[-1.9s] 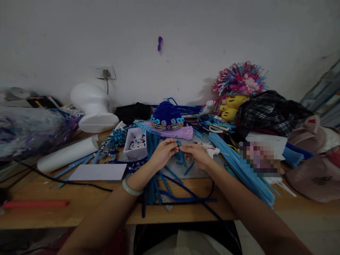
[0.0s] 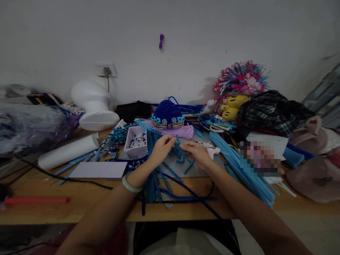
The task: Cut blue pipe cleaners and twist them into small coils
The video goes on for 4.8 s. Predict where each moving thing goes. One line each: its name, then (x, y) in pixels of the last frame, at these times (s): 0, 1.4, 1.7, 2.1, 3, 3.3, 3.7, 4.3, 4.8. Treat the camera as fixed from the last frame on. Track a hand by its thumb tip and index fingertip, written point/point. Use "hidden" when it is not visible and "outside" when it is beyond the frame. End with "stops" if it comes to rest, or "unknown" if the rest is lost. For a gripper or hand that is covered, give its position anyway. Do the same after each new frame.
short light blue pipe cleaner: (177, 144) (179, 146) (178, 147) (178, 144) (179, 142) (179, 143) (182, 142) (183, 141) (185, 144)
left hand: (177, 138)/(174, 144) (179, 140)/(177, 144) (178, 139)/(177, 145) (177, 137)/(177, 144) (180, 141)/(177, 147) (181, 144)/(177, 150) (183, 147)/(180, 140) (183, 147)/(180, 142) (183, 146)/(181, 145)
right hand: (180, 146)/(180, 147) (179, 150)/(180, 151) (178, 151)/(179, 152) (179, 149)/(179, 150) (180, 147)/(180, 150) (180, 148)/(181, 147) (183, 142)/(183, 145) (183, 144)/(183, 145) (187, 140)/(185, 144)

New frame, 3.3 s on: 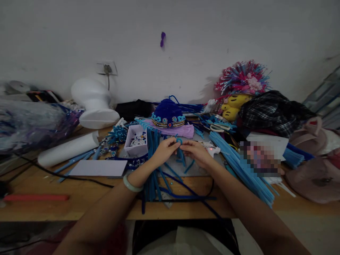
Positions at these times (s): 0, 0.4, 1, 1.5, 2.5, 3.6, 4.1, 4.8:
left hand: (182, 143)/(177, 149) (183, 146)/(180, 139) (183, 147)/(180, 142) (184, 145)/(181, 144) (183, 145)/(181, 144) (175, 137)/(175, 140) stops
right hand: (180, 147)/(181, 146) (184, 141)/(184, 144) (183, 143)/(184, 144) (187, 139)/(185, 144) (186, 138)/(185, 142) (180, 151)/(183, 151) stops

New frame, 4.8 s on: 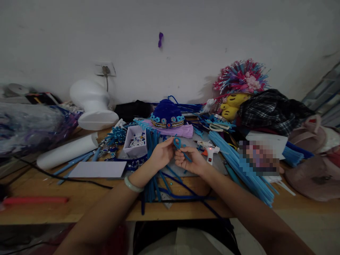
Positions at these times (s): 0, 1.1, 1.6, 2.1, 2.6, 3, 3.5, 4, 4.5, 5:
left hand: (174, 139)/(176, 140) (180, 146)/(177, 151) (181, 145)/(178, 149) (180, 143)/(177, 147) (181, 145)/(178, 149) (180, 144)/(177, 147) (180, 143)/(178, 146) (175, 137)/(179, 138) (173, 136)/(181, 137) (175, 137)/(181, 141)

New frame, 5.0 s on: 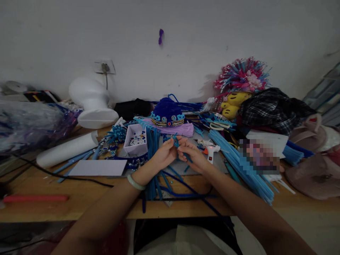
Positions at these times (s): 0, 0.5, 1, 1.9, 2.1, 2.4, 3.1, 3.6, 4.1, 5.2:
short light blue pipe cleaner: (186, 169) (186, 169) (186, 169) (186, 169) (186, 169) (190, 165) (186, 158) (182, 150) (189, 142) (184, 146)
left hand: (176, 136)/(182, 140) (175, 135)/(178, 138) (177, 137)/(174, 142) (177, 143)/(178, 145) (178, 145)/(180, 147) (180, 147)/(182, 148) (182, 147)/(183, 143) (181, 148)/(181, 146) (182, 152)/(180, 154) (181, 142)/(180, 142)
right hand: (178, 148)/(183, 151) (177, 148)/(181, 151) (177, 149)/(176, 151) (188, 146)/(181, 145) (187, 154)/(180, 155) (195, 160)/(187, 161) (179, 155)/(175, 161) (184, 141)/(178, 144) (188, 136)/(185, 141) (182, 144)/(182, 143)

